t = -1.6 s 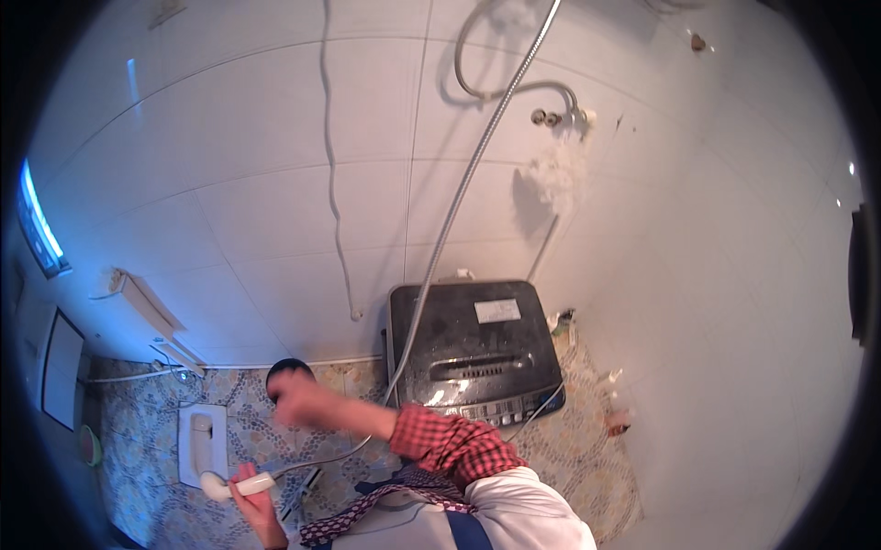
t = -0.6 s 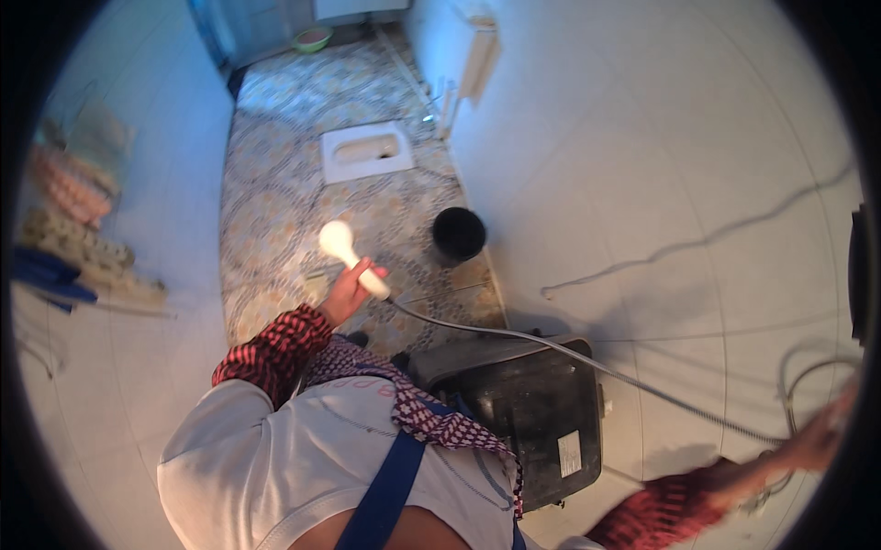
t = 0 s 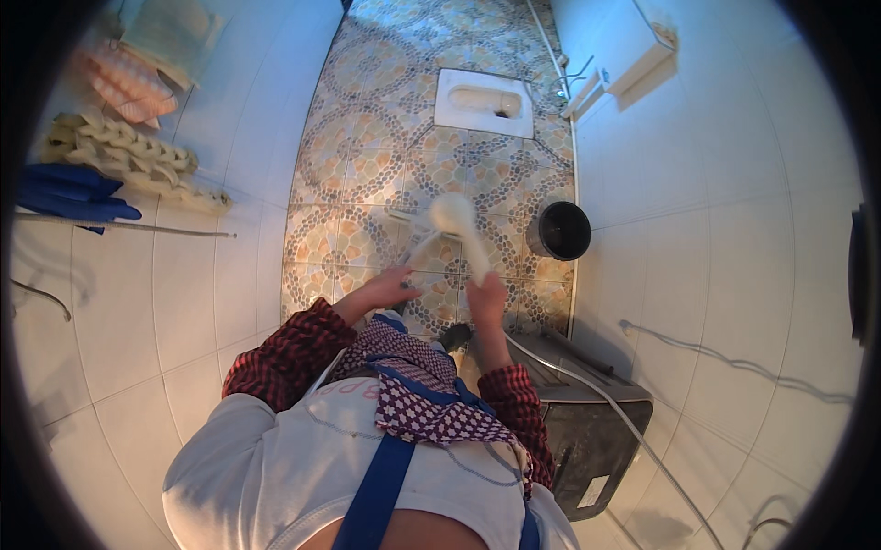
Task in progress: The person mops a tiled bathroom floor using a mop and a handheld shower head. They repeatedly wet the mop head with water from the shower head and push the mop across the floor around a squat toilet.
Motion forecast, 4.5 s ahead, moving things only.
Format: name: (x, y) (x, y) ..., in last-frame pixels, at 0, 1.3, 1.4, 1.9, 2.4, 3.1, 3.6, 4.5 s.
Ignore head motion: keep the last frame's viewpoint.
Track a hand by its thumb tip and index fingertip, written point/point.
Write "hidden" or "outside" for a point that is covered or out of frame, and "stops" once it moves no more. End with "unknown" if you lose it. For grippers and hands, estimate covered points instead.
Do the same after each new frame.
white handheld shower head with hose: (467, 234) (459, 197) (455, 197) (431, 181) (484, 198) (551, 195) (609, 176) (590, 178)
sponge mop with metal handle: (412, 258) (393, 317) (393, 320) (396, 322) (395, 318) (400, 304) (420, 243) (420, 196)
left hand: (417, 294)/(411, 269) (371, 398)/(365, 399) (372, 400)/(366, 400) (376, 404)/(370, 403) (374, 404)/(368, 402) (385, 370)/(376, 371) (391, 311)/(385, 307) (391, 247)/(384, 248)
right hand: (469, 281)/(481, 280) (468, 235)/(476, 237) (468, 232)/(477, 232) (450, 212)/(463, 212) (499, 236)/(508, 232) (540, 231)/(549, 238) (587, 207)/(592, 221) (563, 191)/(566, 200)

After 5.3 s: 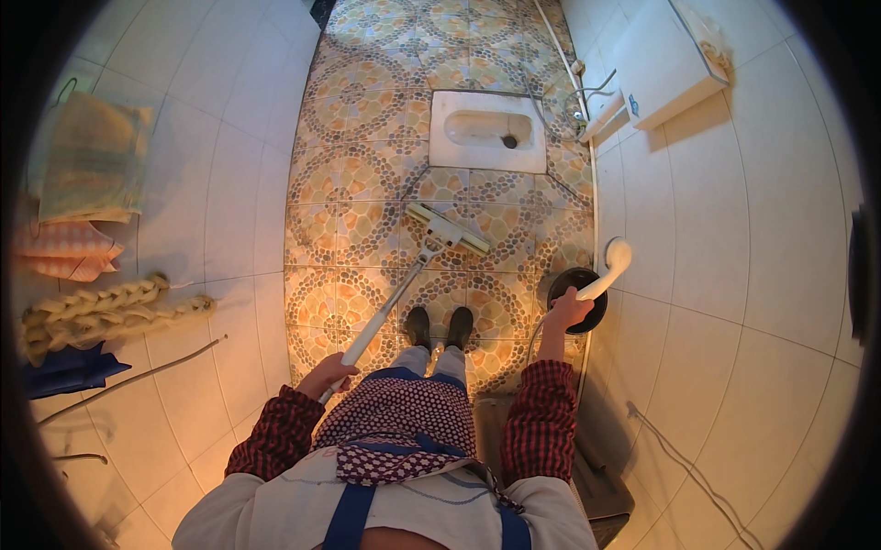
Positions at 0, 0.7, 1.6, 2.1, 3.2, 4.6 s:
white handheld shower head with hose: (608, 272) (640, 296) (644, 267) (591, 239) (510, 180) (489, 135)
sponge mop with metal handle: (390, 302) (393, 304) (411, 283) (412, 298) (417, 303) (418, 303)
left hand: (357, 370)/(351, 369) (363, 385)/(357, 377) (390, 347)/(397, 346) (381, 371)/(379, 366) (386, 384)/(381, 379) (391, 386)/(387, 379)
right hand: (573, 289)/(577, 296) (600, 305)/(604, 316) (601, 285)/(604, 295) (558, 275)/(563, 288) (512, 234)/(525, 236) (492, 193)/(506, 202)

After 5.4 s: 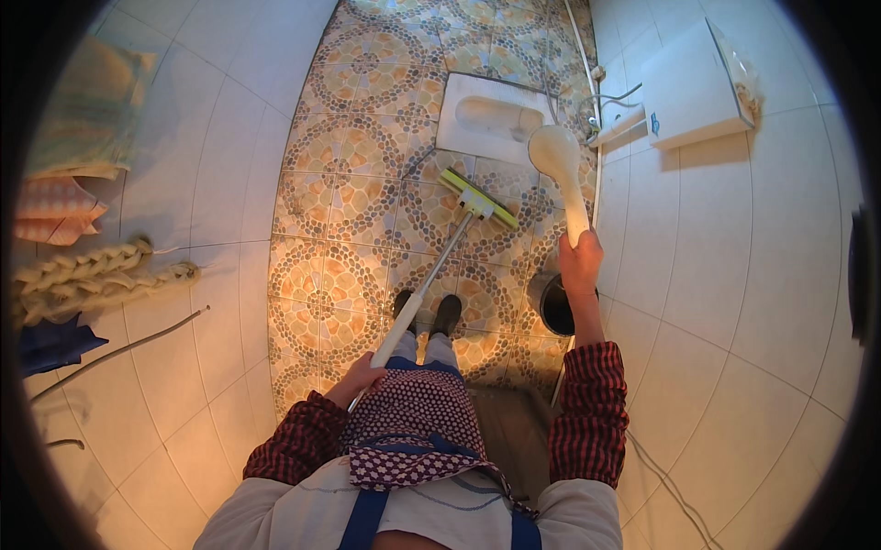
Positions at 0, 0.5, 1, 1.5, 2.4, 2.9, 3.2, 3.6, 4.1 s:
white handheld shower head with hose: (566, 176) (583, 201) (601, 224) (592, 225) (600, 256) (550, 202) (544, 186) (540, 168) (576, 222)
sponge mop with metal handle: (420, 289) (422, 288) (420, 286) (430, 278) (449, 199) (444, 259) (443, 260) (446, 261) (425, 266)
left hand: (386, 370)/(380, 361) (396, 356)/(387, 351) (387, 356)/(379, 353) (391, 337)/(394, 336) (465, 182)/(483, 201) (457, 232)/(471, 247) (454, 241)/(466, 254) (453, 250)/(461, 255) (421, 262)/(436, 271)
right hand: (563, 234)/(574, 238) (573, 256)/(582, 263) (580, 270)/(589, 283) (571, 272)/(579, 282) (583, 296)/(588, 299) (539, 257)/(550, 271) (531, 243)/(543, 257) (527, 228)/(540, 244) (564, 276)/(572, 278)

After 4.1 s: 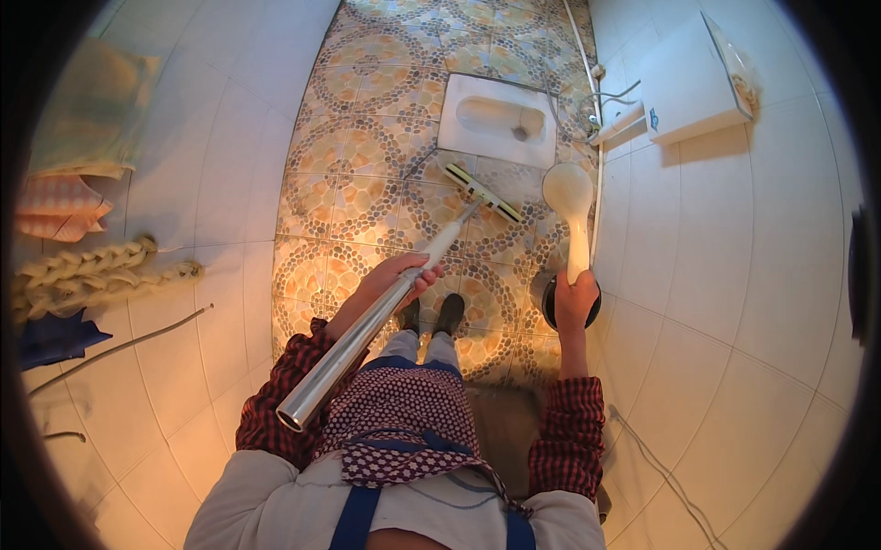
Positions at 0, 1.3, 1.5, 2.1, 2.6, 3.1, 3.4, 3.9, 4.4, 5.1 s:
white handheld shower head with hose: (575, 217) (659, 255) (634, 235) (619, 217) (613, 218) (595, 218) (586, 214) (615, 229) (658, 273) (661, 252)
sponge mop with metal handle: (424, 261) (423, 274) (408, 267) (414, 281) (406, 277) (396, 272) (392, 278) (392, 275) (398, 277) (410, 283)
left hand: (419, 257)/(435, 267) (373, 339)/(369, 334) (353, 340)/(345, 326) (362, 360)/(352, 348) (359, 356)/(349, 348) (359, 353)/(351, 347) (359, 355)/(349, 348) (361, 341)/(353, 336) (351, 350)/(348, 340) (351, 359)/(343, 350)
right hand: (564, 271)/(572, 274) (626, 290)/(626, 306) (605, 280)/(609, 293) (594, 262)/(600, 274) (585, 260)/(590, 272) (569, 262)/(575, 273) (562, 260)/(569, 271) (585, 269)/(591, 281) (619, 297)/(620, 309) (623, 285)/(626, 299)

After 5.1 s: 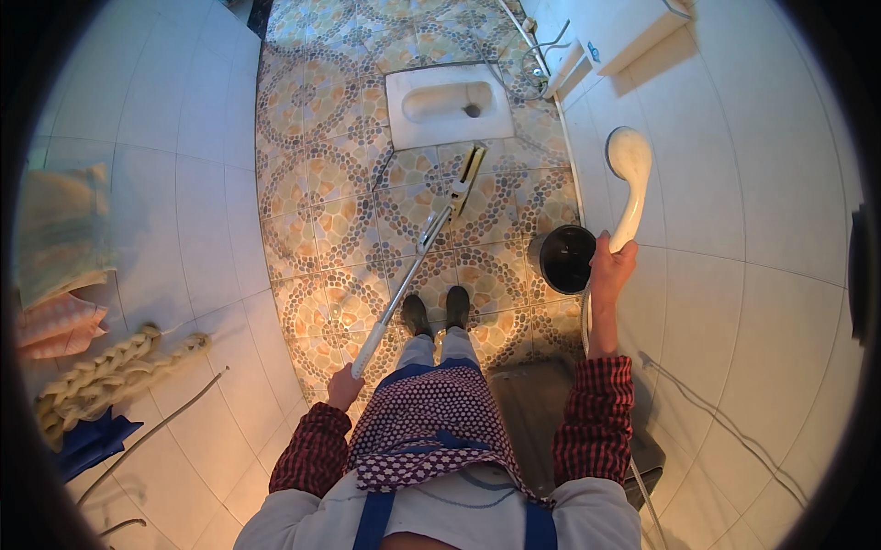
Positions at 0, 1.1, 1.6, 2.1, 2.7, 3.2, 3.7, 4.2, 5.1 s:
white handheld shower head with hose: (635, 184) (581, 167) (546, 160) (539, 170) (544, 165) (564, 154) (552, 177) (546, 153) (622, 125)
sponge mop with metal handle: (399, 291) (414, 292) (413, 294) (394, 299) (375, 292) (402, 293) (398, 303) (393, 297) (415, 311)
left hand: (364, 381)/(355, 375) (384, 394)/(373, 389) (387, 394)/(375, 389) (385, 371)/(382, 372) (371, 349)/(371, 356) (399, 366)/(382, 343) (399, 339)/(399, 335) (396, 336)/(389, 319) (380, 394)/(374, 373)
right hand: (604, 231)/(612, 245) (559, 227)/(572, 240) (537, 220)/(553, 232) (527, 228)/(542, 238) (529, 222)/(543, 235) (547, 211)/(558, 225) (532, 237)/(545, 253) (531, 225)/(543, 240) (605, 191)/(621, 207)

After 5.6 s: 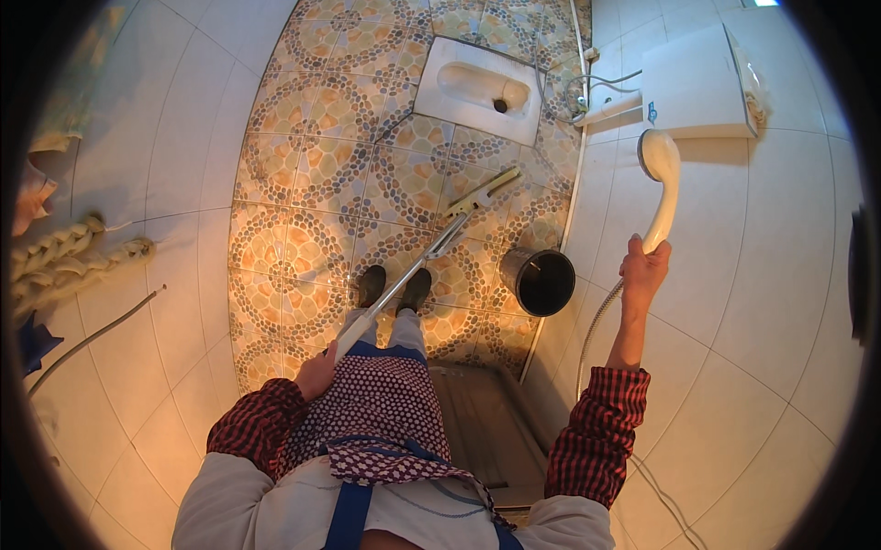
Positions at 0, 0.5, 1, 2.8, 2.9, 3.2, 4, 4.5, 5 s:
white handheld shower head with hose: (666, 187) (645, 200) (650, 202) (636, 207) (638, 207) (652, 210) (658, 220) (691, 177) (676, 179)
sponge mop with metal handle: (394, 289) (393, 293) (392, 293) (397, 293) (397, 293) (403, 295) (405, 265) (413, 277) (400, 267)
left hand: (330, 365)/(330, 342) (330, 366)/(330, 343) (329, 367)/(329, 343) (372, 345)/(372, 339) (374, 342)/(376, 339) (379, 346)/(380, 332) (387, 302)/(388, 284) (392, 329)/(387, 314) (365, 332)/(361, 311)
right hand: (636, 234)/(644, 248) (614, 243)/(621, 256) (617, 246)/(624, 258) (605, 246)/(612, 257) (606, 246)/(613, 257) (616, 249)/(620, 264) (619, 254)/(622, 268) (653, 216)/(660, 233) (645, 218)/(653, 227)

